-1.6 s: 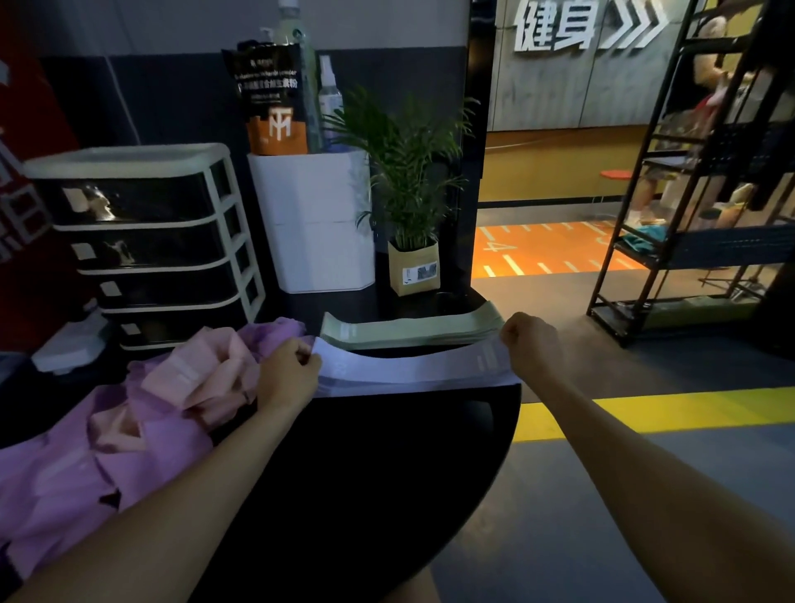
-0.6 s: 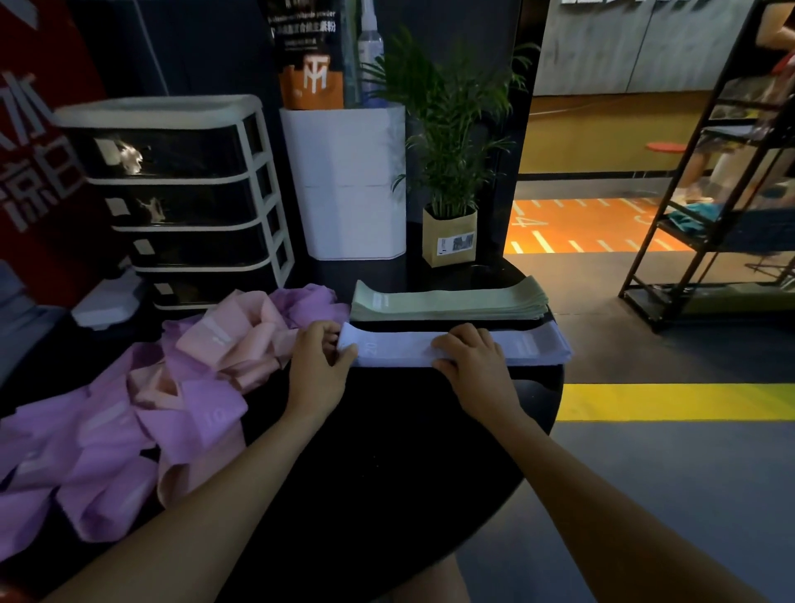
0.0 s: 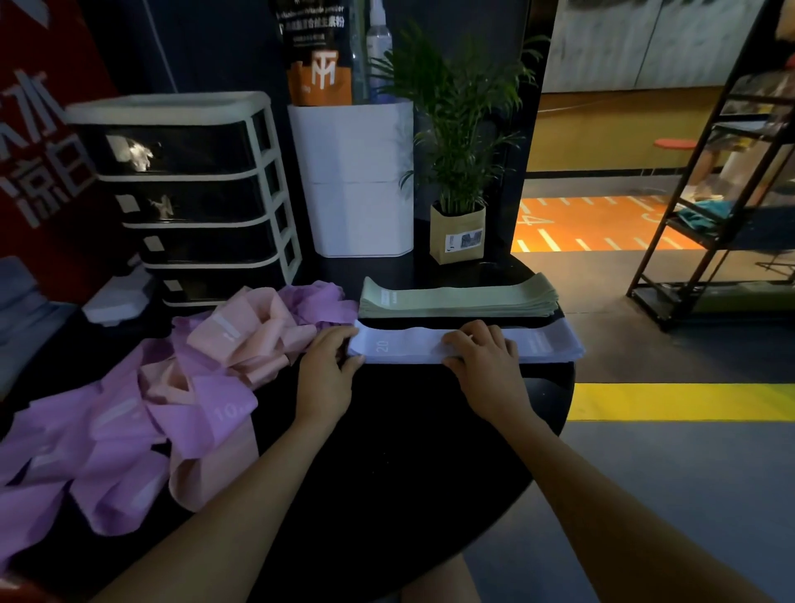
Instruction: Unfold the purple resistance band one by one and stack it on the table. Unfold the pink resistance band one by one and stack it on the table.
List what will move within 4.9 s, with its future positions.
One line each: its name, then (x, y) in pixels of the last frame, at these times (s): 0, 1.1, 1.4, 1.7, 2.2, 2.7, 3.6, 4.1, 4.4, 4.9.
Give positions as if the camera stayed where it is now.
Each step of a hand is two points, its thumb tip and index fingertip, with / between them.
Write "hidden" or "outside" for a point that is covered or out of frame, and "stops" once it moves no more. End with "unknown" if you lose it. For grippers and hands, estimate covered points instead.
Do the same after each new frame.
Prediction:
pile of pink and purple bands: (186, 385) (137, 408) (148, 395) (175, 363) (127, 322) (160, 344) (185, 362) stops
pink resistance band: hidden hidden hidden hidden hidden hidden (177, 207) (193, 221) (196, 254) (168, 317)
left hand: (357, 357)/(356, 331) (154, 429)/(97, 382) (143, 442)/(112, 381) (154, 359)/(170, 339) (121, 320)/(130, 320) (180, 372)/(168, 342) (167, 217)/(169, 226) (115, 158)/(114, 151) (104, 171)/(112, 166) (135, 154)/(133, 133)
right hand: (448, 353)/(445, 340) (194, 432)/(219, 346) (230, 398)/(246, 313) (237, 345)/(234, 317) (142, 303)/(159, 250) (205, 346)/(203, 340) (177, 125)/(144, 72) (232, 97)/(229, 91) (232, 224)/(232, 206) (170, 151)/(164, 150)

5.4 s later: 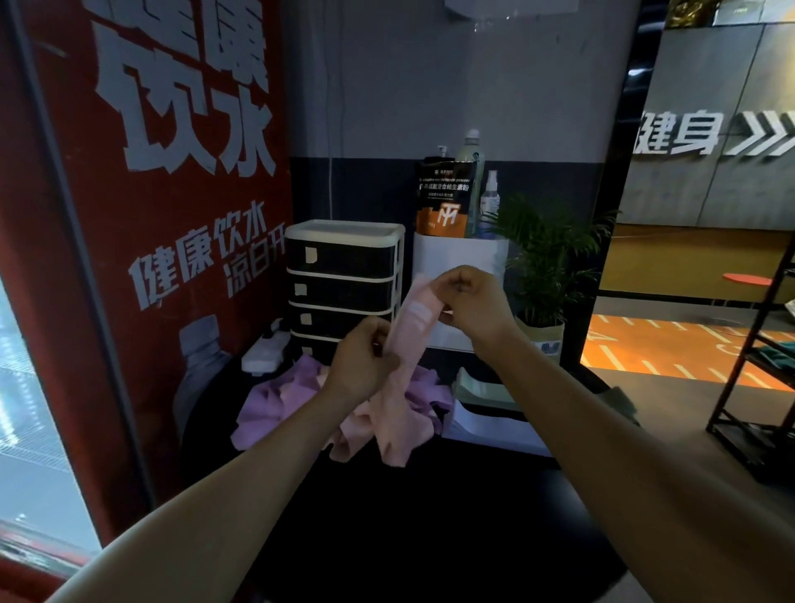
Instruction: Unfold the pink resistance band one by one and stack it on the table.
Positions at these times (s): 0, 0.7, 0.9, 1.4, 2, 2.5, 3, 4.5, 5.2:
pink resistance band: (400, 367) (421, 367) (433, 376) (468, 481) (481, 502) (525, 488) (519, 487) (495, 477) (495, 477)
pink resistance band: hidden hidden hidden hidden hidden hidden hidden (370, 361) (345, 282)
left hand: (392, 359)/(394, 337) (341, 371)/(339, 368) (360, 376)/(363, 379) (389, 448)/(360, 461) (372, 465)/(370, 453) (412, 449)/(410, 440) (410, 455)/(412, 447) (353, 365)/(348, 350) (338, 256)/(340, 256)
right hand: (438, 285)/(430, 288) (508, 331)/(503, 341) (535, 353)/(523, 355) (563, 434)/(564, 451) (592, 482)/(608, 500) (635, 494)/(640, 520) (630, 494)/(631, 490) (392, 324)/(389, 331) (366, 238)/(356, 245)

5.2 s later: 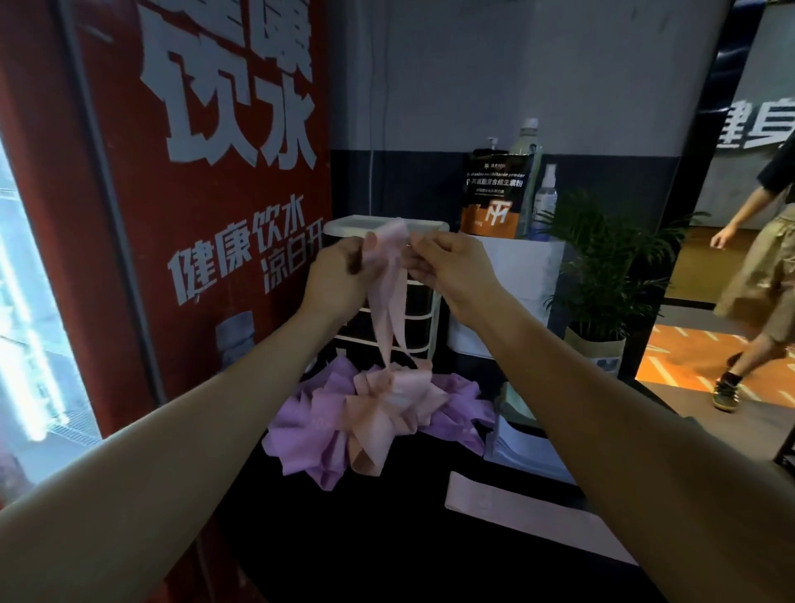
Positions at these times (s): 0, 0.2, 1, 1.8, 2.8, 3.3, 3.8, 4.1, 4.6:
pink resistance band: (388, 286) (375, 310) (346, 327) (304, 394) (276, 373) (275, 398) (316, 392) (337, 376) (363, 374)
pink resistance band: hidden hidden hidden hidden (376, 331) (412, 327) (401, 327) hidden hidden
left hand: (382, 257)/(383, 257) (354, 260)/(357, 254) (286, 266)/(280, 266) (258, 318)/(269, 301) (256, 353)/(262, 358) (254, 379)/(255, 386) (309, 327)/(319, 327) (322, 295)/(336, 299) (354, 271)/(374, 268)
right hand: (413, 239)/(402, 246) (387, 330)/(389, 314) (395, 317)/(393, 316) (335, 409)/(329, 411) (473, 279)/(460, 286) (481, 279)/(488, 275) (422, 280)/(417, 289) (382, 287)/(375, 307) (382, 275)/(384, 274)

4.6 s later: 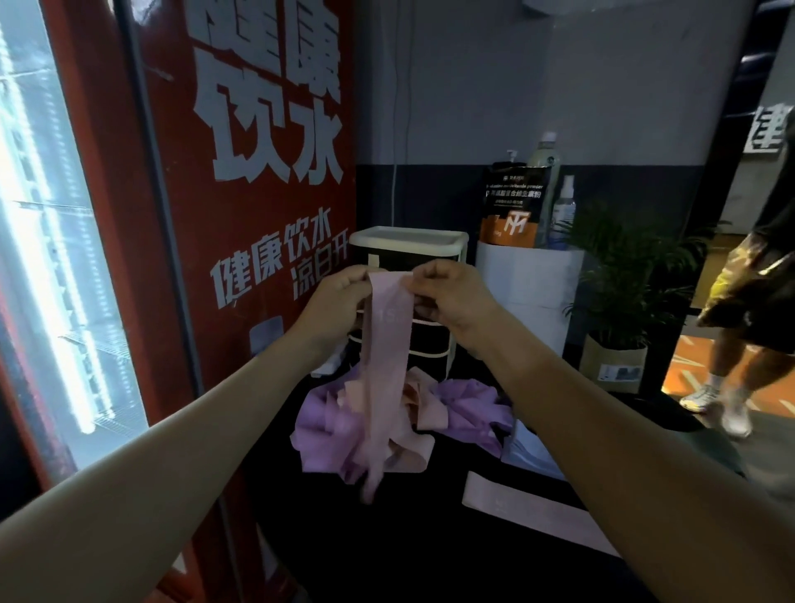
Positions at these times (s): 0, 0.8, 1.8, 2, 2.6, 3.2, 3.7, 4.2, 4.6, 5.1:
pink resistance band: (386, 373) (459, 363) (640, 546) (645, 565) (643, 558) (632, 557) (627, 557) (620, 554) (576, 506) (576, 506)
left hand: (378, 278)/(397, 275) (403, 238)/(414, 237) (471, 449)/(470, 446) (470, 470)/(466, 465) (471, 486)/(471, 480) (472, 490)/(469, 468) (482, 506)/(481, 487) (463, 473)/(467, 460) (393, 410)/(402, 399) (373, 410)/(383, 394)
right hand: (404, 282)/(406, 281) (441, 380)/(443, 380) (728, 540)/(736, 554) (741, 552)/(748, 555) (641, 539)/(644, 508) (592, 532)/(584, 519) (596, 531)/(585, 520) (545, 501)/(537, 482) (459, 428)/(451, 416) (448, 408)/(437, 411)

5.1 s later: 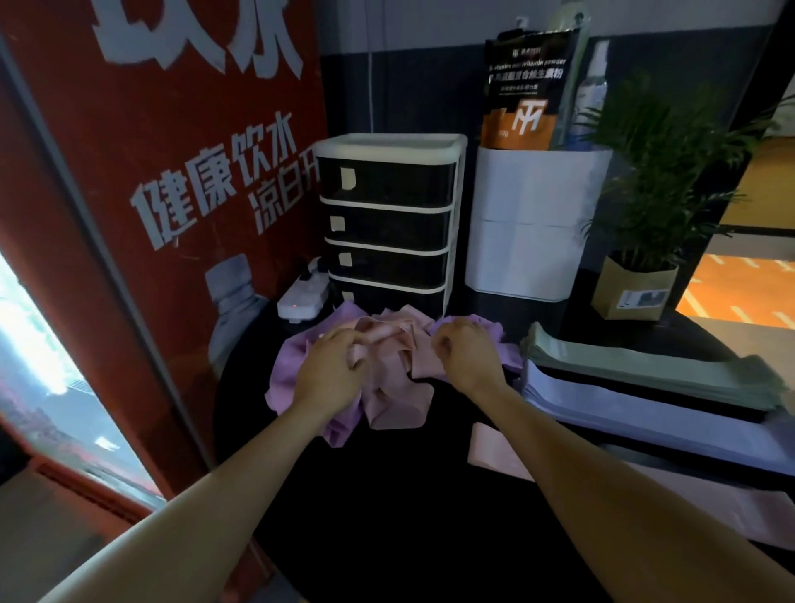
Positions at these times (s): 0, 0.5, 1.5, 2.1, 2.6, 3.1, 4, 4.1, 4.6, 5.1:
pink resistance band: (420, 354) (419, 353) (439, 269) (447, 260) (404, 320) (446, 332) (474, 342) (478, 343) (485, 355) (494, 307)
left hand: (360, 361)/(370, 341) (357, 377)/(369, 356) (395, 292)/(389, 275) (385, 256)/(393, 247) (391, 197)/(404, 177) (401, 188)/(418, 190) (461, 169)/(453, 149) (458, 170)/(457, 142) (479, 177)/(497, 169) (432, 140)/(447, 137)
right hand: (448, 351)/(435, 355) (442, 360)/(433, 348) (479, 181)/(471, 185) (514, 189)/(517, 186) (421, 203)/(415, 191) (428, 190)/(435, 181) (501, 171)/(470, 178) (511, 171)/(481, 179) (509, 178)/(515, 178) (509, 339)/(510, 334)

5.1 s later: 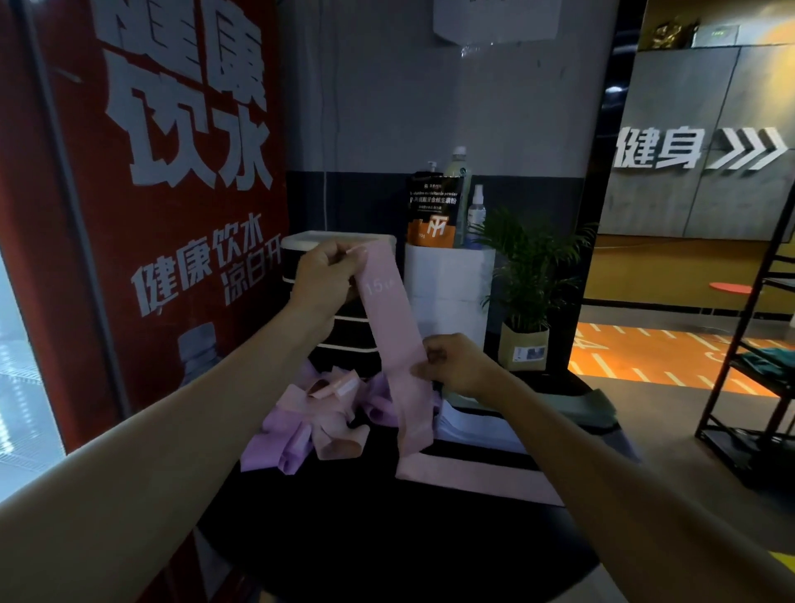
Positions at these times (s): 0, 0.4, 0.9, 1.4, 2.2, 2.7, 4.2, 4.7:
pink resistance band: (400, 348) (420, 380) (481, 435) (502, 483) (498, 481) (498, 480) (435, 474) (435, 474)
pink resistance band: hidden hidden hidden (346, 397) (346, 397) (346, 397) (337, 378) (345, 329)
left hand: (359, 251)/(367, 250) (344, 303)/(349, 303) (369, 386)/(377, 384) (396, 453)/(398, 453) (408, 468)/(394, 442) (413, 476)/(410, 442) (322, 395)/(320, 386) (358, 328)/(353, 312)
right hand: (414, 372)/(416, 369) (469, 446)/(472, 436) (575, 469)/(593, 472) (612, 483)/(613, 472) (478, 493)/(482, 457) (479, 489)/(477, 455) (354, 347)/(353, 349) (361, 278)/(357, 280)

